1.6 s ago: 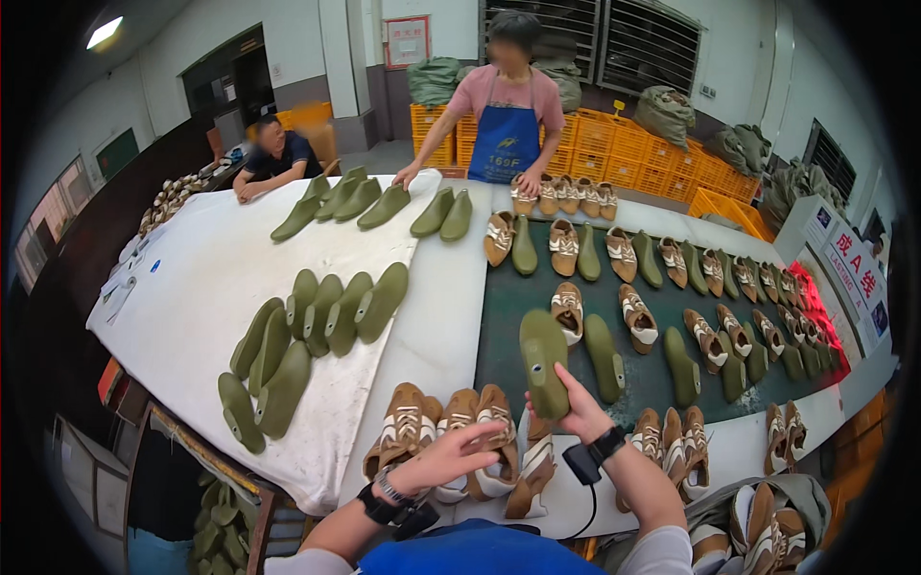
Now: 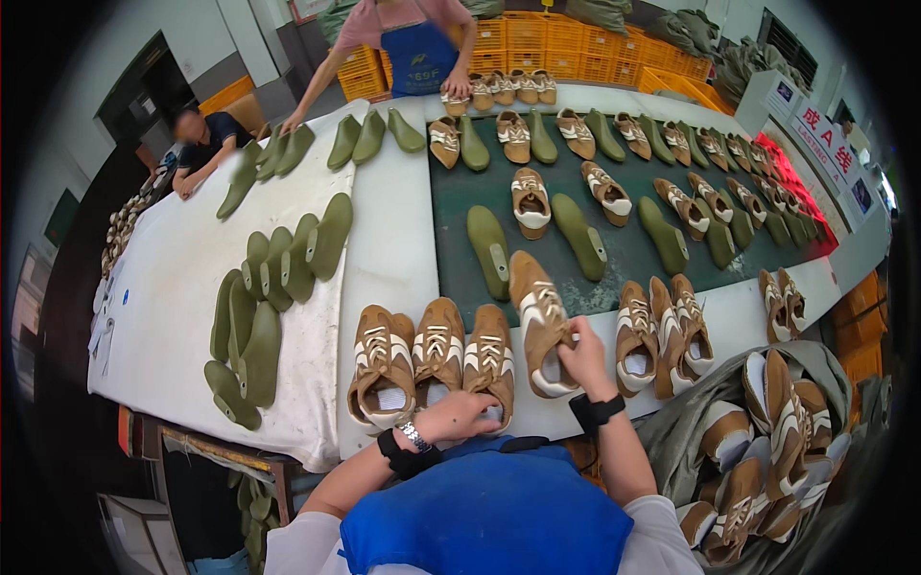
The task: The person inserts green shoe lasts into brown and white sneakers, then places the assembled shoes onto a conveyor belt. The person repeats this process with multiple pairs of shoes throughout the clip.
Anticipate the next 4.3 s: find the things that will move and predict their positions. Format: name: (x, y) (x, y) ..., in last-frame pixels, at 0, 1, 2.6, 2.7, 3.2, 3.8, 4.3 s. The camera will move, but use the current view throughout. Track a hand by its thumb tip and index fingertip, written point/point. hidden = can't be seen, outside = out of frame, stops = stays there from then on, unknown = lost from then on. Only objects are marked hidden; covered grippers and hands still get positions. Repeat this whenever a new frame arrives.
brown and white sneaker: (543, 323) (471, 350) (451, 204) (462, 204) stops
left hand: (497, 424)/(496, 405) (460, 359)/(462, 340) (396, 386)/(388, 365) (378, 395)/(365, 375) (389, 376)/(366, 354) (409, 392)/(404, 363) (422, 391)/(406, 367)
right hand: (560, 345)/(568, 329) (507, 373)/(491, 362) (481, 250)/(475, 227) (483, 259)/(472, 233) (513, 381)/(521, 347) (600, 344)/(616, 326) (684, 330)/(708, 315)

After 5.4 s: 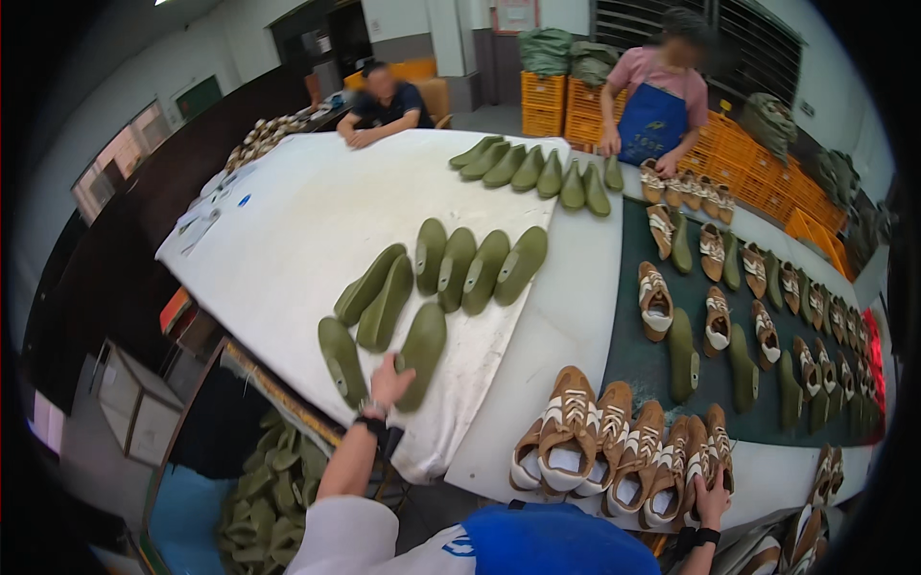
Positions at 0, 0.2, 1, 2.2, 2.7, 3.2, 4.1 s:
green shoe last: (420, 354) (486, 387) (479, 422) stops
green shoe last: (386, 303) (386, 303) (397, 310) (532, 398) stops
green shoe last: (521, 264) (521, 264) (521, 264) (521, 264) (516, 270) (504, 304) (532, 278)
green shoe last: (485, 272) (485, 272) (485, 272) (485, 272) (482, 269) (465, 310) (499, 268)
green shoe last: (456, 267) (456, 267) (456, 267) (456, 267) (456, 267) (456, 267) (428, 325)
green shoe last: (430, 254) (430, 254) (430, 254) (430, 254) (430, 254) (430, 254) (404, 302)
left hand: (413, 373)/(395, 354) (470, 412)/(458, 388) (401, 318)/(383, 302) (513, 277)/(485, 257) (511, 294)/(494, 294) (475, 323)/(460, 304) (414, 346)/(398, 349)

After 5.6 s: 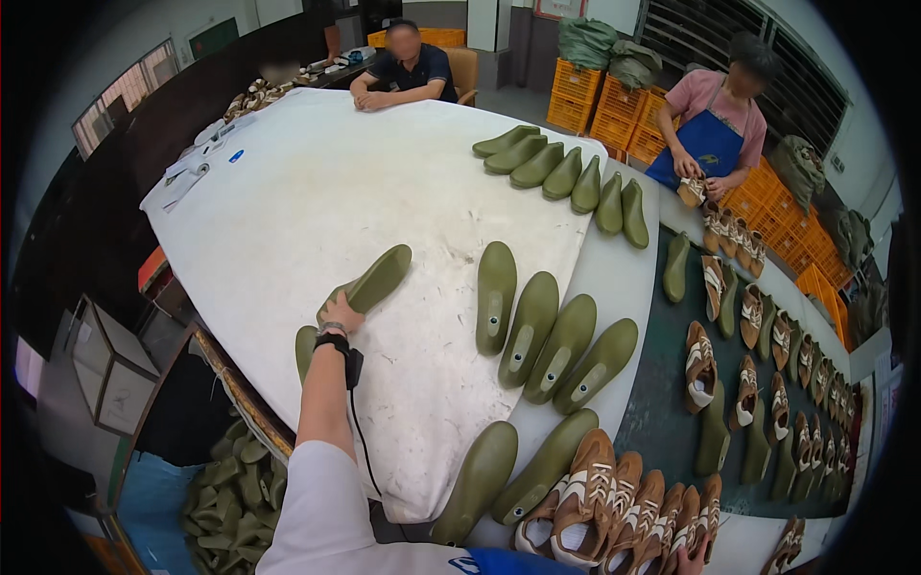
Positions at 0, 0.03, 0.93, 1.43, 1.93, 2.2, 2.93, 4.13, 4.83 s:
green shoe last: (367, 286) (367, 286) (459, 296) (464, 291) (464, 291) (464, 291) hidden hidden hidden
green shoe last: (307, 355) (307, 355) (307, 355) (326, 384) (469, 427) (582, 537) hidden hidden hidden
left hand: (360, 313)/(341, 295) (361, 317)/(342, 302) (471, 305)/(453, 279) (322, 393)/(310, 363) (438, 426)/(453, 403) (627, 536)/(655, 519) unknown
right hand: (681, 547)/(706, 532) (681, 547)/(706, 532) (677, 550)/(705, 533) (670, 545)/(703, 529) (676, 543)/(699, 533) outside unknown

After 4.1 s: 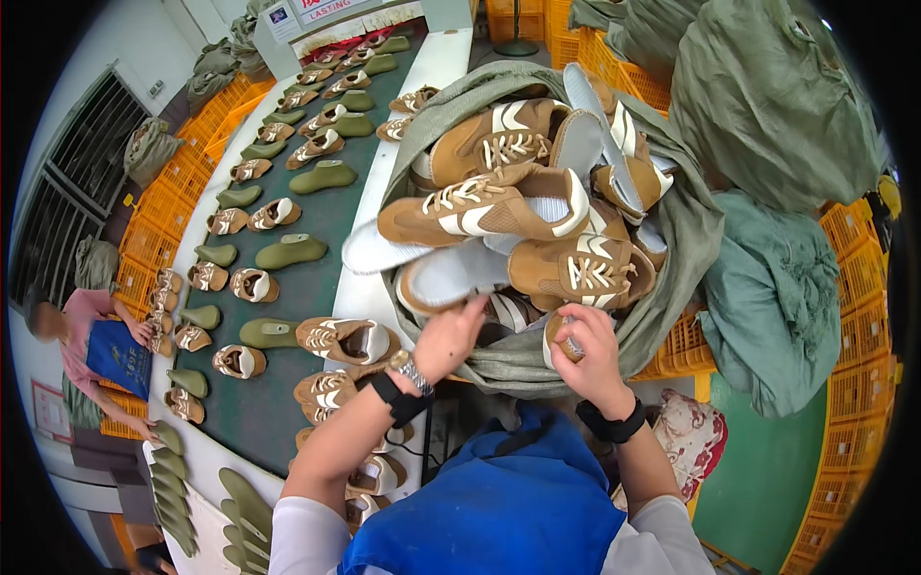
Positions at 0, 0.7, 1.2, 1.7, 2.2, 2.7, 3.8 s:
brown and white sneaker: (580, 272) (580, 272) (580, 272) (580, 272) (608, 249) (616, 241) (508, 172)
brown and white sneaker: (566, 339) (566, 340) (516, 289) (587, 295) (587, 295) (587, 295) (568, 274)
left hand: (481, 316)/(482, 303) (491, 340)/(501, 307) (513, 392)/(524, 385) (523, 356)/(564, 312) (538, 279)/(540, 263) (546, 256)/(547, 236) (522, 373)/(541, 326)
right hand: (558, 345)/(564, 339) (552, 363)/(563, 324) (489, 316)/(512, 264) (588, 346)/(601, 339) (564, 370)/(568, 349) (560, 399)/(569, 400) (591, 292)/(604, 281)

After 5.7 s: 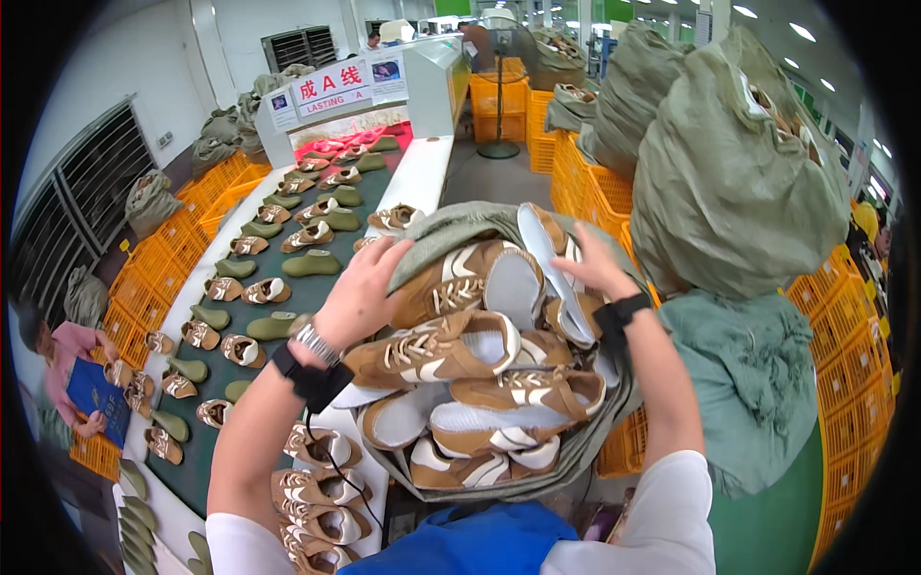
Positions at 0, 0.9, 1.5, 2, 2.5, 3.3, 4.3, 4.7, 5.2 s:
gray-green woven sack: (497, 345) (487, 306) (469, 304) (463, 302) (466, 294) (472, 294) (499, 333) (479, 324) (469, 328)
brown and white sneaker: (429, 355) (387, 322) (411, 364) (433, 369) stops
brown and white sneaker: (460, 285) (460, 285) (460, 285) (437, 302) (575, 336) stops
left hand: (401, 288)/(405, 243) (388, 171)/(387, 166) (344, 176)/(343, 174) (352, 174)/(355, 169) (374, 163)/(371, 160) (393, 165)/(406, 144) (472, 237)/(442, 240) (447, 238)/(440, 241) (433, 251)/(442, 254)
right hand: (555, 264)/(578, 228) (506, 351)/(499, 338) (473, 341)/(451, 338) (470, 293)/(457, 266) (494, 262)/(486, 240) (480, 307)/(474, 302) (537, 239)/(538, 203) (494, 241)/(492, 235) (461, 241)/(452, 245)

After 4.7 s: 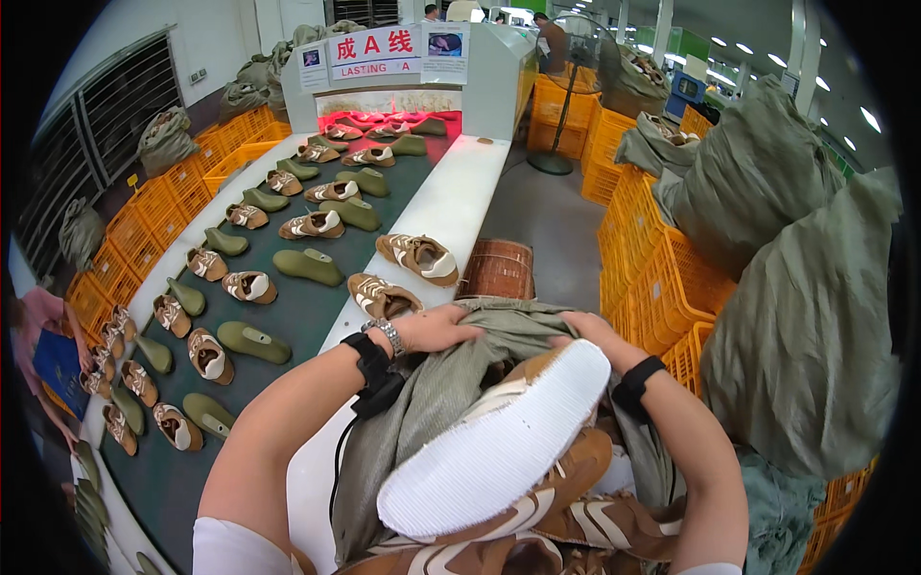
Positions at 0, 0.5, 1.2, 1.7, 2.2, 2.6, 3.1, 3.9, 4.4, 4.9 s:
gray-green woven sack: (497, 424) (485, 432) (490, 432) (486, 443) (484, 441) (492, 440) (505, 436) (513, 484) stops
brown and white sneaker: (497, 453) (497, 453) (497, 453) (497, 453) (497, 453) (497, 453) (497, 453) (474, 503) (452, 574) (452, 574)
brown and white sneaker: hidden hidden hidden (499, 356) (499, 356) (538, 382) (563, 386) (688, 313) (348, 330) (327, 364)
left hand: (488, 337)/(475, 326) (462, 355)/(474, 357) (471, 328)/(470, 334) (484, 336)/(490, 340) (452, 362)/(457, 342) (392, 385)/(411, 365) (394, 396)/(411, 378) (449, 536)/(490, 461) (326, 486)/(272, 457) (365, 425)/(340, 391)
right hand: (552, 342)/(550, 326) (506, 336)/(491, 333) (513, 344)/(500, 318) (518, 324)/(509, 318) (519, 353)/(497, 342) (561, 383)/(557, 378) (596, 386)/(587, 389) (785, 229)/(766, 218) (539, 419)/(538, 378) (513, 422)/(512, 416)

